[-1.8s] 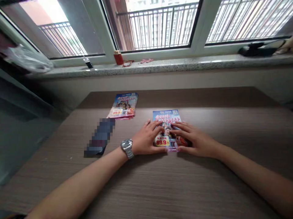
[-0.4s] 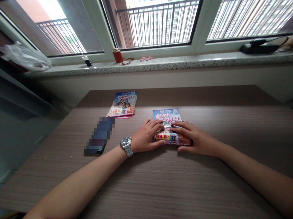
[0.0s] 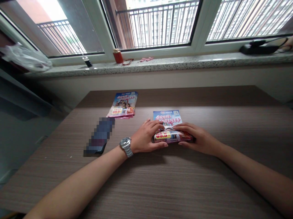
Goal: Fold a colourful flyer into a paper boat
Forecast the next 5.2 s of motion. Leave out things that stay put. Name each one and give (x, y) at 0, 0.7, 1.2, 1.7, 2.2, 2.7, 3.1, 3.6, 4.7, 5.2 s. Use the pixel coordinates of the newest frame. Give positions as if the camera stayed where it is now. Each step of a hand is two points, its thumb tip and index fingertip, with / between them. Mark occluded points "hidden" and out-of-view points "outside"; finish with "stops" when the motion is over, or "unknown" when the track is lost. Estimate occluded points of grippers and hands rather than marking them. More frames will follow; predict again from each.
colourful flyer with white and red back: (168, 127) (169, 127) (171, 127) (170, 128) (171, 131) (170, 132) (171, 133) stops
left hand: (167, 147)/(166, 131) (160, 136)/(166, 128) (163, 133)/(163, 118) (161, 134)/(165, 124) (161, 134)/(164, 127) (161, 135)/(162, 121) (161, 135)/(161, 124) (160, 133)/(161, 124) (160, 133)/(158, 126) (160, 132)/(159, 126)
right hand: (181, 143)/(175, 130) (184, 145)/(178, 127) (183, 134)/(180, 124) (182, 134)/(179, 124) (181, 132)/(178, 121) (180, 135)/(176, 122) (182, 129)/(177, 124) (181, 132)/(179, 126) stops

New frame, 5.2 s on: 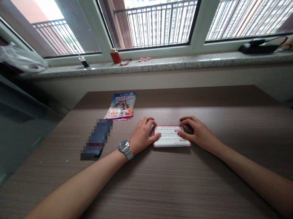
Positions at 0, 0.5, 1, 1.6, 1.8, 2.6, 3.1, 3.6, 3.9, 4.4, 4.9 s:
left hand: (159, 134)/(158, 128) (159, 134)/(157, 127) (159, 134)/(156, 127) (159, 134)/(156, 127) (159, 134)/(157, 127) (159, 134)/(157, 127) (159, 134)/(157, 128) (159, 134)/(157, 127) (159, 134)/(157, 128) (160, 134)/(164, 128) (161, 136)/(170, 132)

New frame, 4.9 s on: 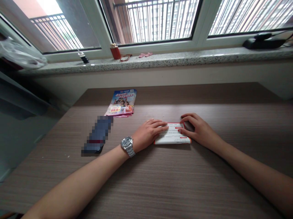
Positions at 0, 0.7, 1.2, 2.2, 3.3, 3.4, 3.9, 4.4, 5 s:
left hand: (161, 133)/(170, 129) (161, 133)/(169, 129) (162, 134)/(171, 130) (163, 134)/(171, 130) (161, 133)/(171, 129) (161, 134)/(171, 130) (161, 133)/(171, 129) (159, 141)/(171, 132) (154, 158)/(163, 146)
right hand: (181, 129)/(181, 125) (180, 129)/(181, 125) (181, 129)/(181, 125) (177, 148)/(169, 132) (176, 167)/(168, 143) (176, 168)/(168, 143) (176, 170)/(168, 143) (176, 175)/(169, 142) unknown

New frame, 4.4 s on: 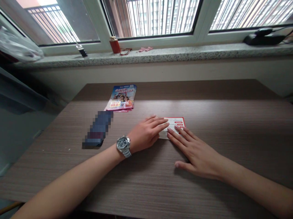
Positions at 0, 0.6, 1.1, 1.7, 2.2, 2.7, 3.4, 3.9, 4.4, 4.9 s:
colourful flyer with white and red back: (169, 128) (169, 128) (169, 128) (157, 121) (162, 117) (163, 117) (168, 126) stops
left hand: (159, 134)/(170, 126) (153, 150)/(162, 139) (152, 150)/(162, 139) (150, 148)/(157, 136) (171, 144)/(173, 130) (174, 149)/(174, 133) (164, 132)/(167, 116) (164, 131)/(169, 119) unknown

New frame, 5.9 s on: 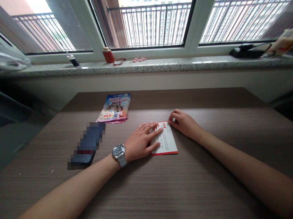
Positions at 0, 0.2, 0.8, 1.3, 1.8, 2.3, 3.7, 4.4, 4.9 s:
right hand: (170, 122)/(171, 123) (169, 121)/(170, 122) (170, 124)/(171, 125) (170, 124)/(171, 125) (173, 136)/(173, 136) (177, 153)/(177, 152) (179, 149)/(171, 142) stops

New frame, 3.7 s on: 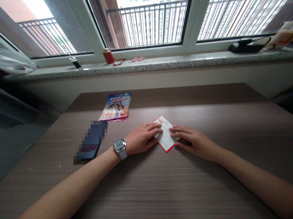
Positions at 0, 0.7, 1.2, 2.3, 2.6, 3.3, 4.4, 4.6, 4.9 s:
left hand: (158, 140)/(164, 133) (159, 143)/(164, 135) (159, 143)/(162, 138) (156, 135)/(160, 132) (156, 135)/(160, 133) (162, 141)/(163, 139) (159, 143)/(163, 138) (160, 145)/(164, 139) (159, 143)/(161, 139)
right hand: (178, 144)/(171, 138) (178, 144)/(172, 138) (178, 143)/(172, 137) (181, 135)/(177, 133) (181, 135)/(177, 133) (176, 145)/(175, 144) (181, 142)/(173, 139) stops

